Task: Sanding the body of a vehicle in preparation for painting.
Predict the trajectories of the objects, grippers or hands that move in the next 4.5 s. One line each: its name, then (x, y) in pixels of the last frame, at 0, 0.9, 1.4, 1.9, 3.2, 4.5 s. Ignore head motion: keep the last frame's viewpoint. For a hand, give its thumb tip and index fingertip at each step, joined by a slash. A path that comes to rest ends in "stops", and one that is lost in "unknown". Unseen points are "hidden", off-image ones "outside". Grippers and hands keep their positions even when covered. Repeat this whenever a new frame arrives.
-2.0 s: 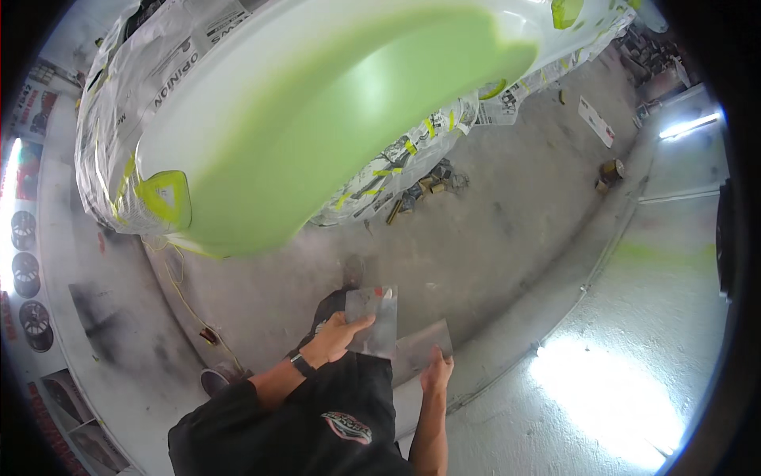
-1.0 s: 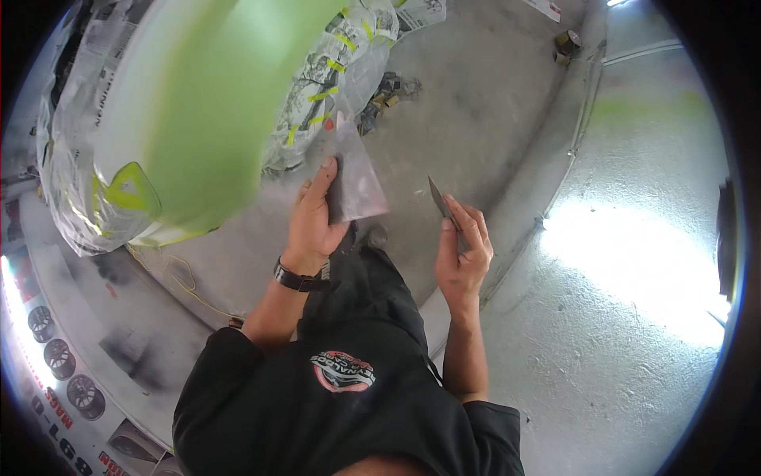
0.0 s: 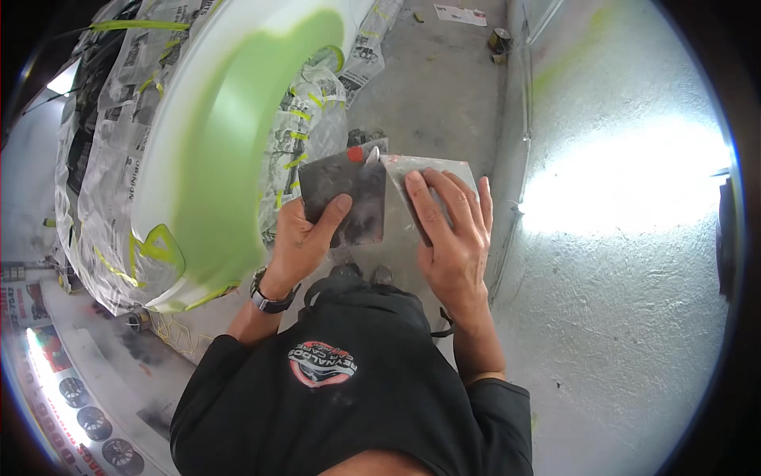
metal putty spreader with red dab of hardener: (345, 194) (342, 192) (311, 180) (346, 220) (317, 179) (310, 213)
plain metal putty spreader: (430, 190) (402, 200) (404, 195) (386, 230) (399, 180) (386, 222)
left hand: (348, 195)/(348, 188) (328, 188)/(316, 216) (301, 175)/(306, 163) (352, 216)/(351, 205) (324, 183)/(325, 173) (316, 222)/(329, 237)
right hand: (431, 216)/(412, 174) (408, 223)/(375, 203) (406, 214)/(383, 187) (398, 199)/(397, 202) (416, 208)/(397, 174) (395, 252)/(368, 230)

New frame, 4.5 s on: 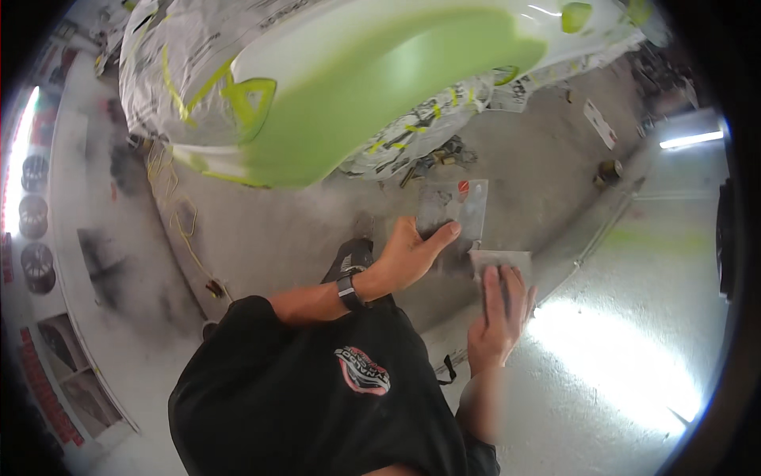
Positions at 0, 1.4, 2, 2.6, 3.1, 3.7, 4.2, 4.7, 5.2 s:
metal putty spreader with red dab of hardener: (452, 211) (308, 249) (309, 254) (302, 251) (299, 255) (303, 237) (402, 210) (442, 213) (435, 163)
plain metal putty spreader: (502, 273) (350, 279) (351, 273) (341, 297) (342, 307) (383, 283) (450, 277) (492, 237) (505, 229)
left hand: (455, 224)/(449, 243) (308, 251)/(309, 257) (307, 255)/(309, 263) (298, 246)/(310, 251) (299, 261)/(299, 282) (304, 233)/(319, 230) (405, 210)/(411, 216) (445, 210)/(447, 209) (429, 166)/(430, 164)
right hand: (486, 298)/(485, 267) (340, 298)/(340, 272) (344, 296)/(336, 270) (346, 316)/(335, 281) (348, 326)/(329, 300) (384, 298)/(367, 266) (462, 291)/(442, 271) (487, 258)/(484, 230) (501, 265)/(499, 235)

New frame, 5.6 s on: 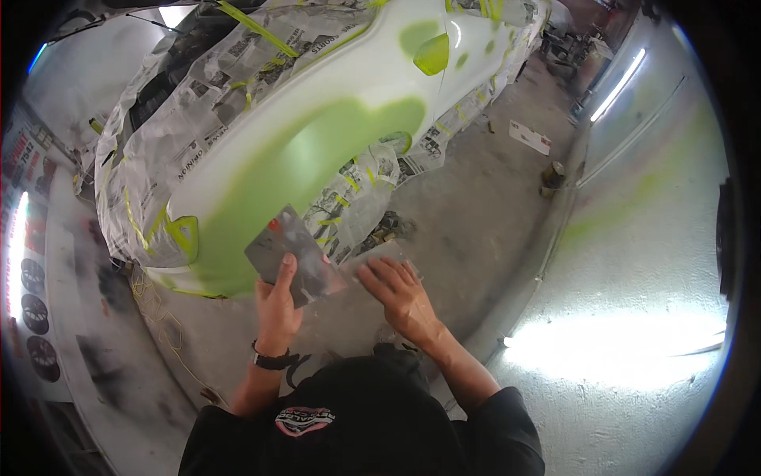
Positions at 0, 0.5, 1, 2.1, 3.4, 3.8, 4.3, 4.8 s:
metal putty spreader with red dab of hardener: (294, 256) (278, 242) (283, 260) (194, 152) (194, 142) (192, 137) (193, 136) (194, 146)
plain metal putty spreader: (379, 269) (383, 253) (365, 269) (348, 211) (319, 174) (319, 176) (324, 179) (325, 191)
left hand: (291, 257)/(290, 243) (280, 245)/(284, 238) (286, 261)/(291, 255) (180, 132)/(194, 132) (186, 132)/(202, 122) stops
right hand: (388, 291)/(364, 265) (383, 280)/(360, 255) (368, 299)/(339, 280) (341, 232)/(326, 212) (307, 189)/(297, 171) (305, 192)/(298, 175) (310, 194)/(300, 176) (312, 208)/(301, 187)

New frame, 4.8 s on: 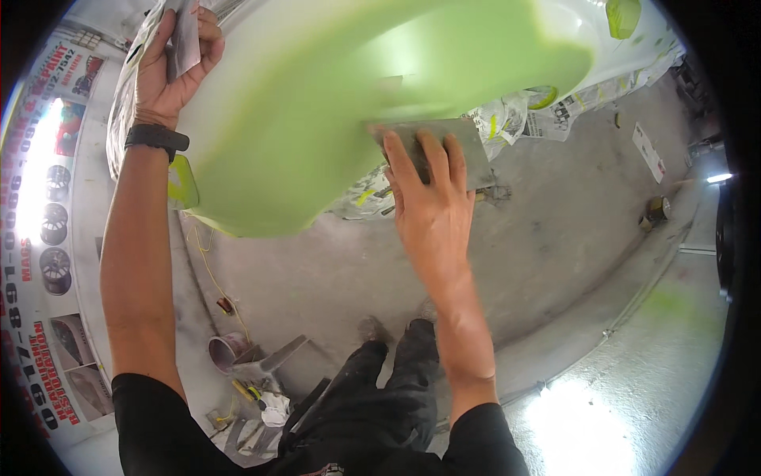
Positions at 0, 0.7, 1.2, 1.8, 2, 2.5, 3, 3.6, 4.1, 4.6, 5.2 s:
metal putty spreader with red dab of hardener: (183, 36) (190, 42) (190, 38) (184, 24) (183, 20) (179, 19) (181, 19) (179, 17) (176, 22) stops
plain metal putty spreader: (433, 155) (429, 94) (427, 91) (448, 106) (453, 84) (450, 78) (451, 78) (450, 140) (448, 117) (454, 100) (462, 93)
left hand: (166, 17)/outside (170, 15)/(199, 3) (169, 17)/outside (164, 15)/(195, 6) (162, 17)/outside (161, 18)/outside (160, 20)/outside (160, 19)/outside (156, 19)/outside (157, 18)/outside (155, 20)/outside
right hand: (399, 176)/(389, 133) (412, 130)/(383, 93) (398, 121)/(377, 87) (413, 133)/(405, 96) (418, 113)/(407, 75) (417, 110)/(403, 73) (417, 108)/(401, 72) (414, 165)/(414, 133) (410, 148)/(413, 111) (424, 132)/(419, 97) (431, 122)/(424, 93)

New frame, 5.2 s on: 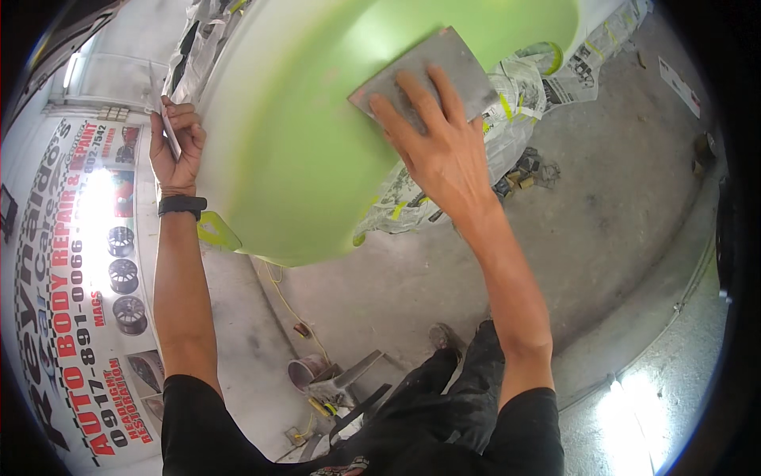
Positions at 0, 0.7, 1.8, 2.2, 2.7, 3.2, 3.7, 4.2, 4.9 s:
metal putty spreader with red dab of hardener: (165, 117) (166, 115) (187, 119) (195, 118) (205, 117) (218, 117) (214, 38) (207, 29) (204, 52)
plain metal putty spreader: (423, 88) (445, 134) (422, 340) (421, 355) (422, 352) (467, 349) (483, 337) (494, 323) (489, 232)
left hand: (150, 117)/(161, 98) (152, 116)/(163, 97) (162, 93)/(175, 78) (168, 89)/(186, 65) (168, 95)/(185, 73) (177, 105)/(191, 82) (188, 12)/outside (182, 20)/outside (186, 13)/(207, 1)
right hand: (405, 127)/(384, 104) (423, 173)/(409, 147) (425, 342)/(431, 331) (426, 354)/(431, 346) (422, 351)/(435, 346) (467, 346)/(477, 339) (485, 338)/(490, 331) (500, 318)/(501, 314) (489, 246)/(485, 222)

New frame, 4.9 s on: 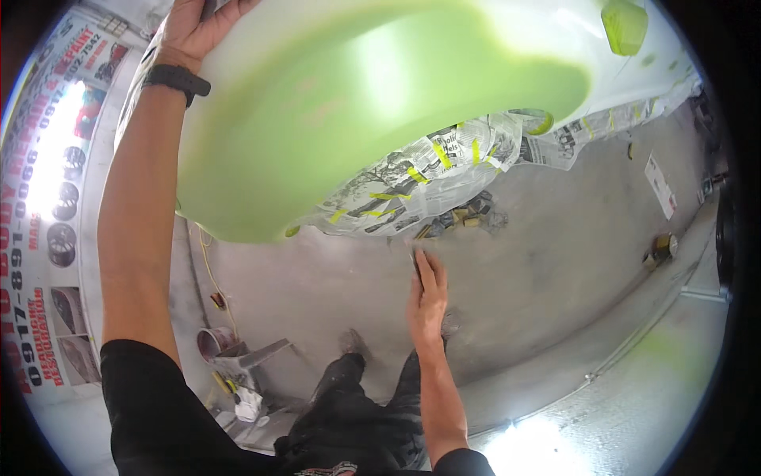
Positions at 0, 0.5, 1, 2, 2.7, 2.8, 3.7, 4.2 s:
metal putty spreader with red dab of hardener: (212, 6) (320, 81) (356, 149) (202, 17) (207, 21) (207, 24) (205, 6) (216, 5)
plain metal putty spreader: (419, 264) (477, 208) (421, 189) (451, 168) (435, 115) (433, 104) (435, 96) (432, 104)
left hand: outside (316, 65)/(321, 69) (351, 157)/(361, 133) outside outside outside (181, 4)/outside (189, 1)/outside
right hand: (416, 277)/(418, 254) (457, 232)/(455, 189) (433, 231)/(433, 185) (436, 197)/(423, 158) (416, 144)/(395, 101) (415, 132)/(392, 89) (410, 126)/(390, 80) (407, 131)/(390, 93)

